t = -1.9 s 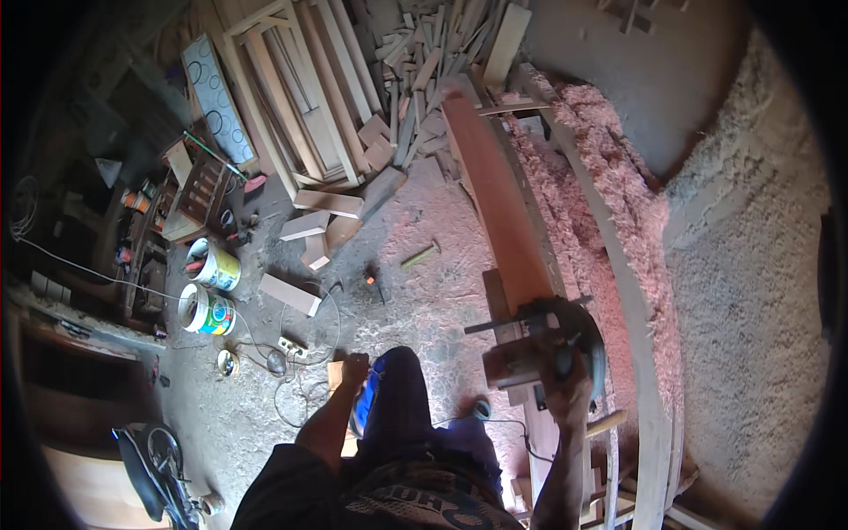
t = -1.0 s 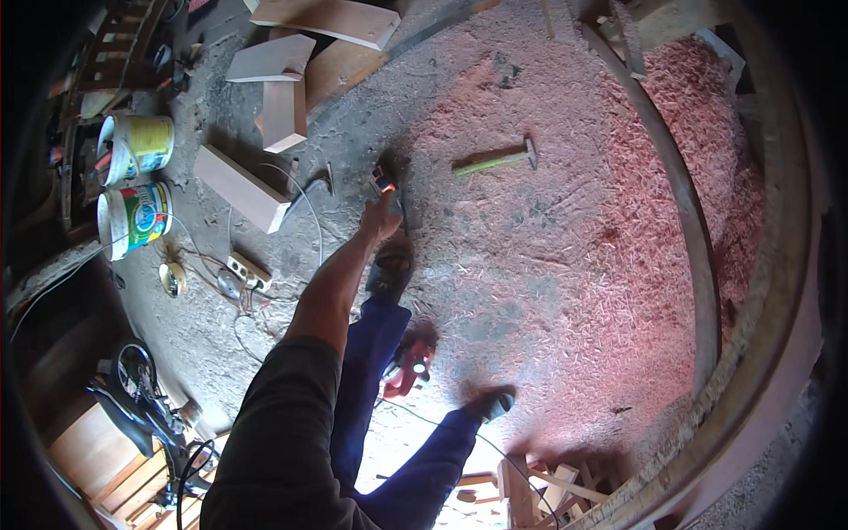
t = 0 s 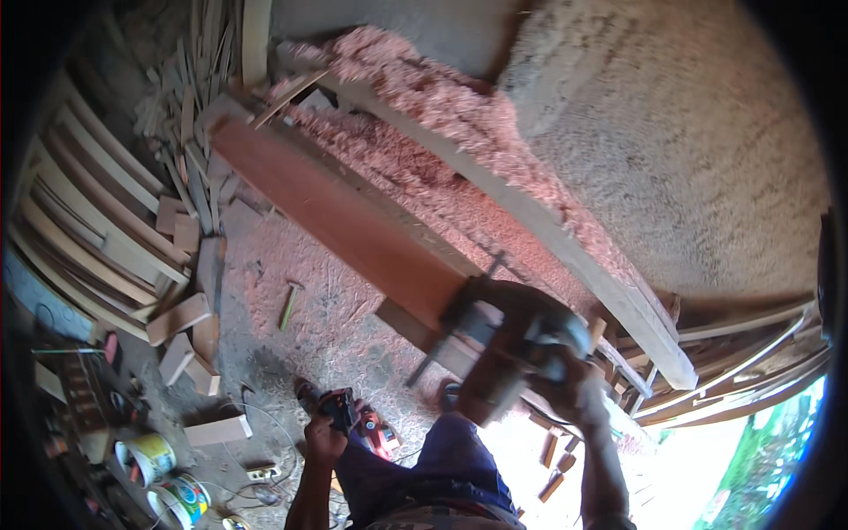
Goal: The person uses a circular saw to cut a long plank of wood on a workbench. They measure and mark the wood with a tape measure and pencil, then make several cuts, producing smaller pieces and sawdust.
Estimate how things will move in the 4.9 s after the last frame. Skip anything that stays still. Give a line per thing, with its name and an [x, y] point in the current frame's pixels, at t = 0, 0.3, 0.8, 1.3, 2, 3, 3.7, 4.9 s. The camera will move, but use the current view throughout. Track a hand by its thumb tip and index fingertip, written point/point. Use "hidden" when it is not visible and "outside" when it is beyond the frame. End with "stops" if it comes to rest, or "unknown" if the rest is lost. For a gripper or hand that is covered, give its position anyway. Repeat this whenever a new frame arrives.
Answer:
circular saw with wooden guide fence: [510, 342] [520, 339] [520, 342] [522, 348] [523, 360] [516, 366] [512, 361] [512, 359]
black and orange tape measure: [337, 407] [434, 469] [526, 427] [514, 410] [538, 501] [574, 462] [571, 459] hidden
left hand: [326, 416]/[335, 393] [381, 460]/[406, 441] [512, 430]/[482, 406] [526, 408]/[487, 384] [506, 465]/[504, 469] [560, 433]/[557, 430] [561, 431]/[555, 426] [605, 426]/[609, 401]
right hand: [531, 382]/[545, 353] [502, 382]/[513, 347] [518, 395]/[496, 335] [528, 395]/[494, 344] [524, 396]/[497, 359] [515, 383]/[505, 364] [512, 382]/[500, 359] [514, 381]/[500, 355]

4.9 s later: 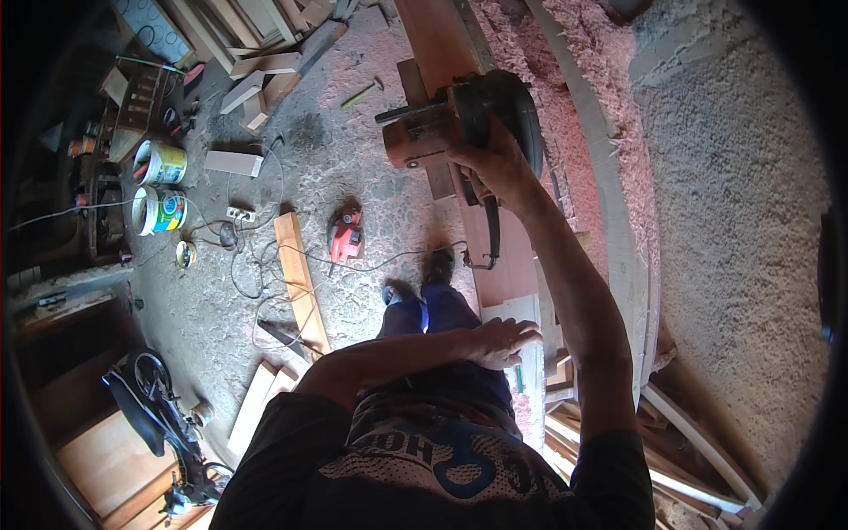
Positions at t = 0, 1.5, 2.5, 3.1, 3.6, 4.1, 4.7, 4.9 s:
circular saw with wooden guide fence: [464, 129] [595, 327] [542, 378] [528, 336] [528, 333] [526, 327] [518, 326] [517, 331]
left hand: [515, 360]/[539, 339] [485, 307]/[495, 294] [413, 314]/[417, 312] [461, 297]/[459, 280] [478, 283]/[473, 264] [501, 274]/[491, 271] [492, 263]/[483, 262] [466, 273]/[462, 259]
right hand: [451, 146]/[457, 121] [578, 401]/[615, 361] [535, 421]/[550, 399] [522, 387]/[534, 362] [529, 376]/[541, 353] [517, 370]/[535, 348] [507, 370]/[523, 344] [512, 370]/[533, 339]

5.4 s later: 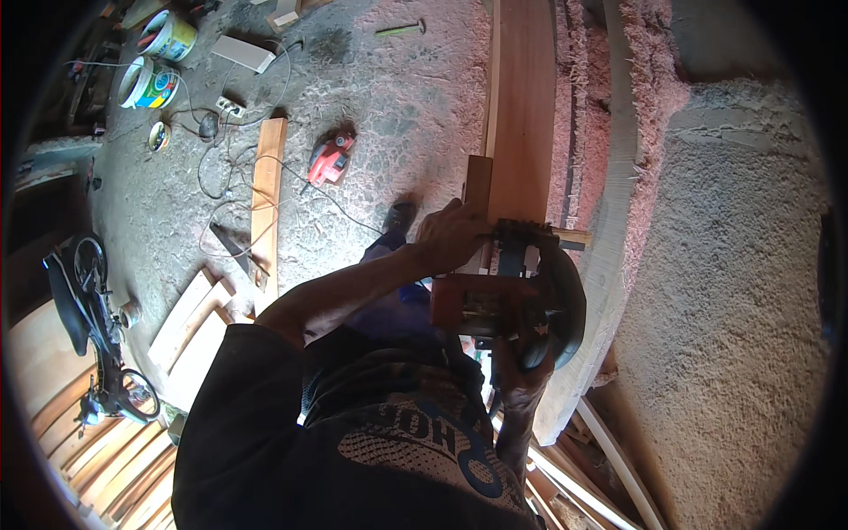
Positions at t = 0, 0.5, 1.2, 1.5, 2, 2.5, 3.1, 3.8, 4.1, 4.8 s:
left hand: [485, 243]/[489, 232] [486, 241]/[491, 230] [490, 240]/[494, 232] [491, 239]/[495, 233] [494, 250]/[490, 229] [502, 244]/[500, 231] [483, 240]/[499, 235] [490, 181]/[511, 169] [463, 195]/[507, 166] [495, 176]/[516, 167]
right hand: [501, 344]/[525, 317] [501, 347]/[523, 323] [507, 361]/[527, 325] [507, 361]/[532, 325] [497, 352]/[521, 324] [489, 345]/[522, 310] [486, 344]/[529, 299] [497, 355]/[515, 338] stops

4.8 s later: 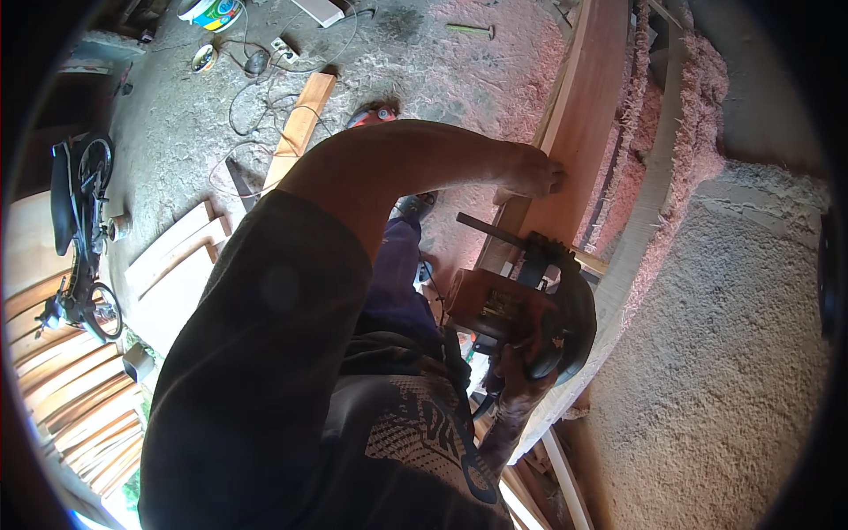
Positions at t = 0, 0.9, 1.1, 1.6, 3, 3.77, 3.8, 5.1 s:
circular saw with wooden guide fence: [525, 307] [537, 283] [542, 271] [553, 251] [577, 185] [572, 155] [574, 153] [594, 108]
left hand: [537, 184]/[558, 181] [541, 160]/[561, 153] [541, 158]/[562, 154] [516, 153]/[547, 134] [508, 131]/[491, 156] [509, 81]/[512, 104] [509, 78]/[510, 103] [537, 37]/[531, 59]
right hand: [506, 352]/[523, 342] [515, 326]/[530, 318] [518, 313]/[535, 304] [529, 283]/[542, 277] [559, 185]/[581, 166] [562, 139]/[582, 123] [562, 137]/[584, 121] [575, 72]/[596, 69]

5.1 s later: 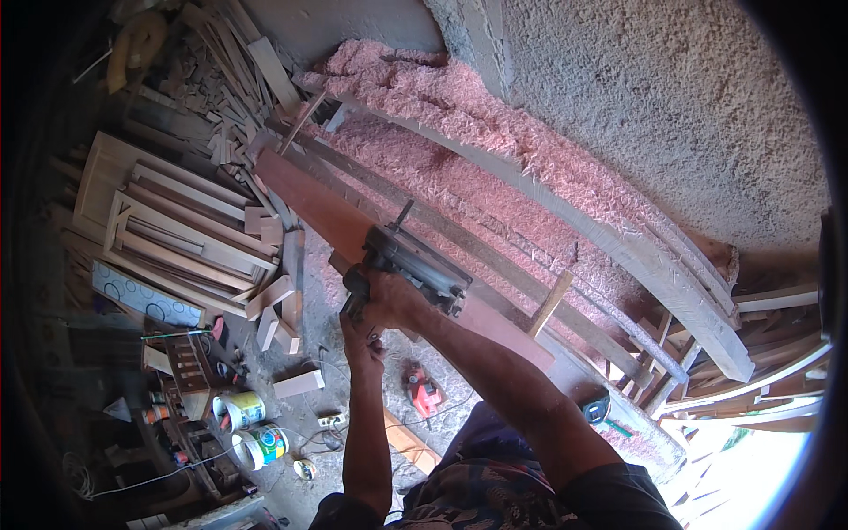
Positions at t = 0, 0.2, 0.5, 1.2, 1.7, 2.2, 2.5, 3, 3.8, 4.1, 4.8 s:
circular saw with wooden guide fence: [403, 272] [396, 267] [379, 256] [360, 245] [351, 233] [336, 222] [327, 219] [320, 211] [308, 201] [305, 198] [294, 192]
left hand: [340, 315]/[363, 315] [349, 305]/[353, 300] [332, 293]/[357, 293] [318, 281]/[344, 284] [301, 272]/[323, 269] [292, 261]/[315, 260] [288, 256]/[310, 256] [280, 246]/[297, 249] [270, 238]/[288, 241] [267, 235]/[285, 235] [260, 227]/[280, 225]
right hand: [362, 318]/[360, 281] [358, 305]/[353, 275] [357, 286]/[360, 268] [334, 265]/[333, 247] [323, 255]/[319, 235] [313, 244]/[306, 222] [303, 239]/[303, 221] [292, 228]/[290, 211] [281, 218]/[278, 201] [275, 214]/[274, 196] [267, 207]/[267, 190]

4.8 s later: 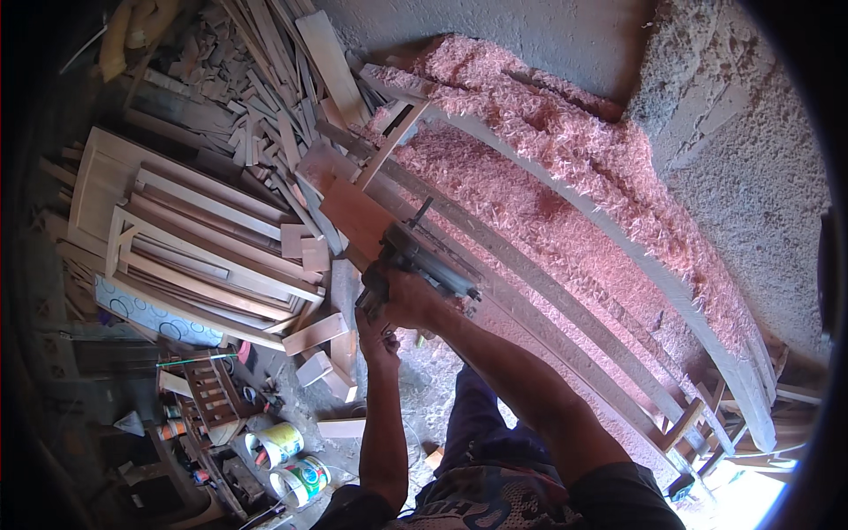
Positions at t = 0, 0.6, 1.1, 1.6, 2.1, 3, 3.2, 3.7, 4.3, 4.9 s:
circular saw with wooden guide fence: [413, 270] [396, 254] [380, 241] [360, 225] [350, 212] [331, 194] [325, 189] [312, 181] [382, 200] [481, 251]
left hand: [354, 312]/[380, 306] [340, 293]/[361, 287] [333, 277]/[356, 277] [330, 259]/[354, 268] [322, 245]/[346, 255] [306, 225]/[330, 234] [303, 221]/[326, 229] [291, 212]/[311, 217] [348, 215]/[356, 229] [356, 215]/[363, 218]
right hand: [385, 304]/[377, 271] [369, 286]/[365, 257] [361, 262]/[353, 240] [350, 247]/[347, 233] [343, 232]/[347, 220] [327, 209]/[330, 202] [319, 204]/[322, 197] [306, 194]/[306, 188] [397, 234]/[397, 217] [487, 283]/[486, 256]

